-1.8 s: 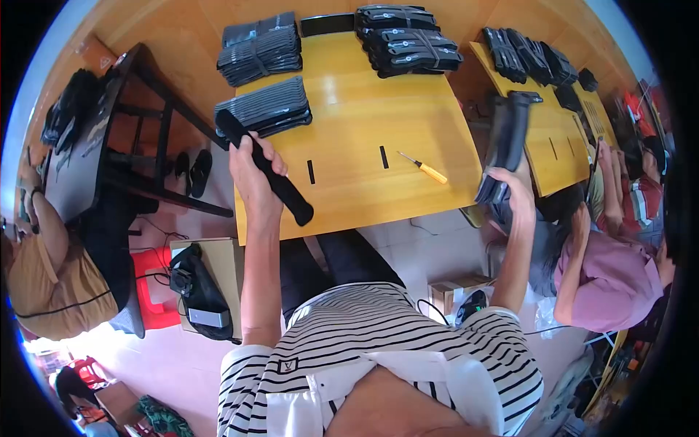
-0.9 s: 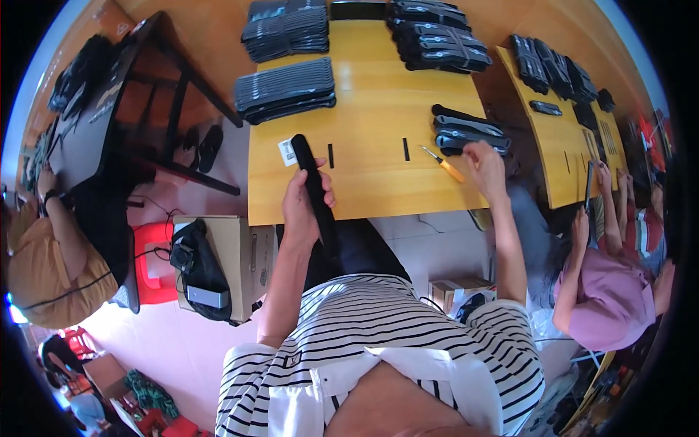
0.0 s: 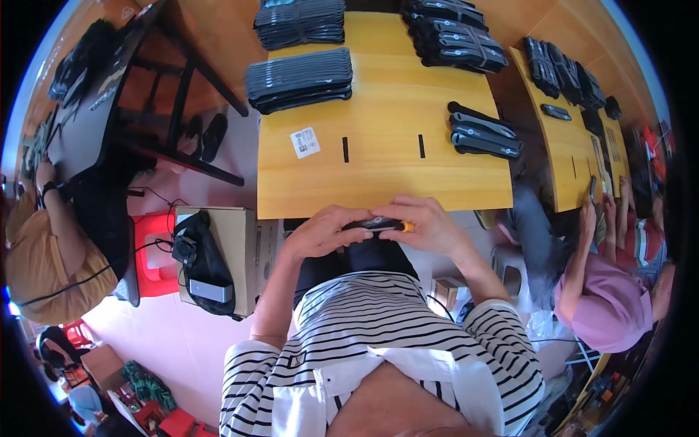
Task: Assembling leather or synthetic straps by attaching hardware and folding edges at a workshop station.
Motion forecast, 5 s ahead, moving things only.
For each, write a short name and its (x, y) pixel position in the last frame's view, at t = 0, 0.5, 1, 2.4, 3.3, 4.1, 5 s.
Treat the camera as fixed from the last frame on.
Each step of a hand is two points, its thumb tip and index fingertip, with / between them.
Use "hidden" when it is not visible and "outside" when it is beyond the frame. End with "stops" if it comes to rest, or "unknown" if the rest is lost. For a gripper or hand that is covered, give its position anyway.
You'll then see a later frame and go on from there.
yellow-handled awl: (405, 226) (366, 218) (372, 198) (376, 208) hidden hidden hidden
thin stack of black straps: (369, 225) (299, 193) (295, 167) (289, 162) (274, 161) (281, 173) (346, 153)
left hand: (368, 233)/(374, 218) (334, 202)/(340, 192) (316, 181)/(327, 176) (342, 185)/(337, 168) (333, 194)/(326, 174) (343, 191)/(339, 173) (374, 188)/(375, 190)
right hand: (387, 236)/(379, 211) (345, 216)/(343, 192) (375, 207)/(363, 194) (384, 212)/(366, 186) (376, 213)/(356, 184) (368, 209)/(356, 184) (397, 224)/(381, 196)

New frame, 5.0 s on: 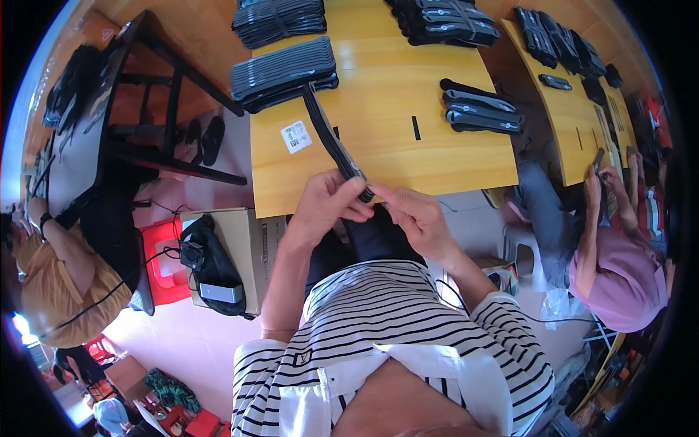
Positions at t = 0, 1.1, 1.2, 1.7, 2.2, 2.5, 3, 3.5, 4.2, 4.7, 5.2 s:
yellow-handled awl: hidden hidden (389, 209) (428, 199) (412, 193) (411, 187) (411, 185) (406, 140) (440, 55) (469, 16) (511, 92)
thin stack of black straps: (333, 144) (364, 142) (367, 137) (375, 143) (392, 157) (390, 150) (392, 150) (383, 137) (402, 135) (336, 173) (281, 160)
black strap with white logo: hidden hidden hidden hidden hidden hidden hidden hidden (428, 53) outside (453, 93)
left hand: (365, 177)/(368, 178) (375, 195)/(375, 210) (376, 196)/(375, 210) (371, 186)/(381, 204) (383, 189)/(381, 216) (388, 191)/(387, 214) (383, 184)/(389, 206) (388, 156)/(392, 184) (382, 177)/(385, 207) (317, 219)/(330, 246) (276, 197)/(291, 230)

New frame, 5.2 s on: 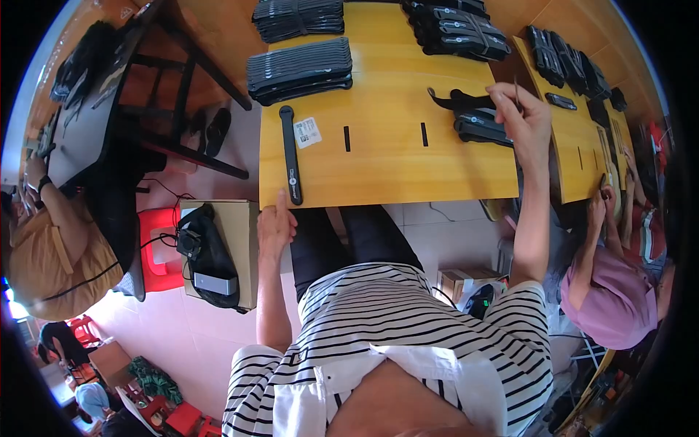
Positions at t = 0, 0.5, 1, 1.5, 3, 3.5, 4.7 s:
yellow-handled awl: (519, 105) (446, 186) (445, 138) (439, 122) (439, 121) (445, 145) (392, 212)
thin stack of black straps: (292, 155) (292, 155) (292, 155) (292, 155) (292, 155) (288, 141) (298, 167)
black strap with white logo: (464, 102) (371, 184) (382, 138) (382, 125) stops
left hand: (280, 191)/(293, 225) (342, 175)/(349, 167) (340, 135)/(341, 134) (343, 123)/(337, 123) (333, 121)/(326, 114) (291, 143)/(285, 140) (326, 173)/(334, 172)
right hand: (496, 95)/(489, 92) (422, 193)/(419, 187) (424, 137)/(425, 134) (424, 121)/(426, 122) (427, 121)/(428, 121) (432, 138)/(435, 135) (382, 188)/(364, 177)

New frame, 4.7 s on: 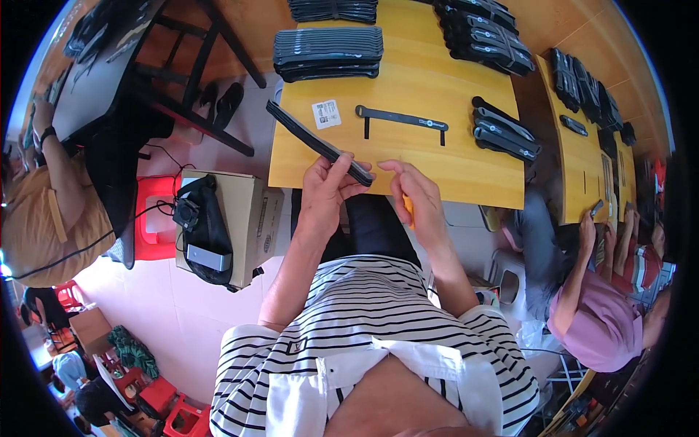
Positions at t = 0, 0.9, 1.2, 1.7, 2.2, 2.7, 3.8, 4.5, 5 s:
yellow-handled awl: (407, 203) (395, 205) (401, 209) (404, 224) (399, 220) (409, 215) (415, 216) hidden hidden
thin stack of black straps: (319, 145) (310, 138) (313, 138) (354, 195) (315, 163) (318, 134) (370, 150) (376, 163) (394, 142)
left hand: (346, 155)/(353, 156) (365, 163)/(356, 151) (373, 166)/(363, 153) (386, 182)/(381, 161) (378, 172)/(376, 157) (375, 169)/(374, 156) (398, 182)/(389, 195) (412, 199)/(388, 212) (406, 198)/(393, 202)
right hand: (401, 178)/(384, 164) (392, 200)/(382, 167) (395, 195)/(386, 164) (399, 193)/(388, 163) (396, 190)/(389, 164) (399, 190)/(390, 172) (410, 199)/(401, 174) (423, 197)/(414, 175) (419, 207)/(409, 183)

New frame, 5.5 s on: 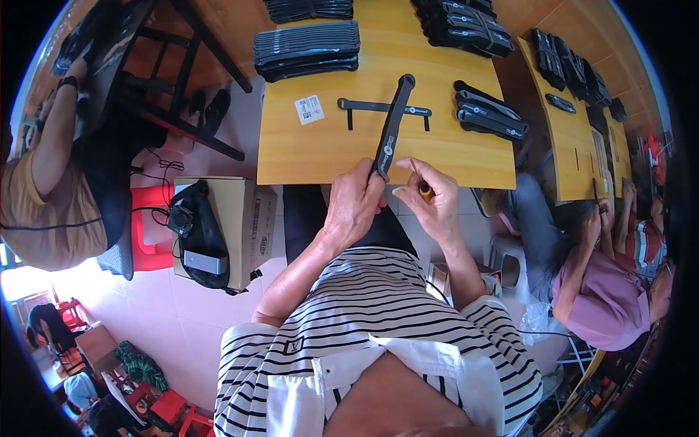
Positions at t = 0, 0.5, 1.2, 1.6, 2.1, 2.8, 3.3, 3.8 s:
yellow-handled awl: (424, 186) (406, 179) (420, 162) (426, 128) (448, 40) (514, 8) hidden hidden
thin stack of black straps: (392, 127) (405, 151) (405, 134) (399, 133) (399, 127) (302, 137) (293, 129) (289, 135)
black strap with white logo: hidden hidden hidden (405, 134) (425, 64) (476, 18) (457, 45) (434, 45)
left hand: (377, 173)/(382, 181) (391, 179)/(393, 198) (395, 161)/(399, 183) (393, 155)/(396, 175) (383, 166)/(386, 186) (292, 181)/(305, 195) (311, 139)/(302, 141) (436, 49)/(443, 63)
right hand: (392, 191)/(398, 166) (400, 189)/(413, 181) (399, 158)/(410, 167) (405, 120)/(414, 133) (431, 34)/(441, 45) outside/(508, 14) (448, 57)/(458, 63) (449, 59)/(451, 48)

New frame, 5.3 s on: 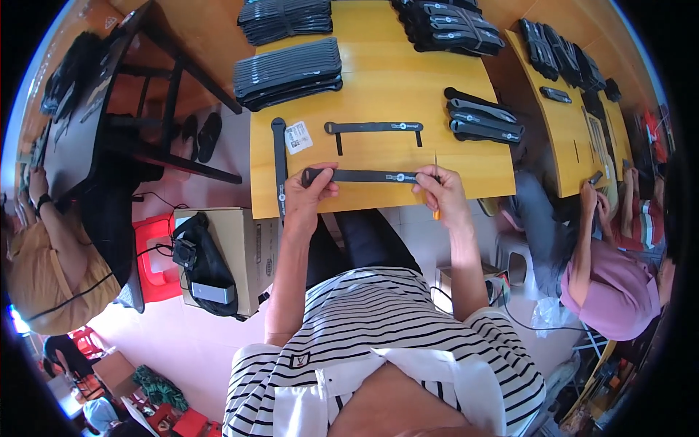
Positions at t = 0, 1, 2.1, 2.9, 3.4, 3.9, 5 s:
yellow-handled awl: (437, 188) (441, 132) (434, 130) (431, 129) (429, 128) (426, 126) (414, 138)
black strap with white logo: (366, 176) (377, 134) (375, 133) (375, 131) stops
left hand: (328, 170)/(333, 165) (335, 131)/(331, 134) (334, 130)/(328, 134) (334, 129)/(328, 135) (333, 130)/(324, 135) (331, 128)/(320, 129) (365, 156)/(351, 123)
right hand: (418, 175)/(417, 176) (424, 130)/(425, 136) (424, 128)/(427, 132) (424, 128)/(427, 133) (423, 128)/(426, 132) (422, 127)/(426, 129) (409, 137)/(413, 125)

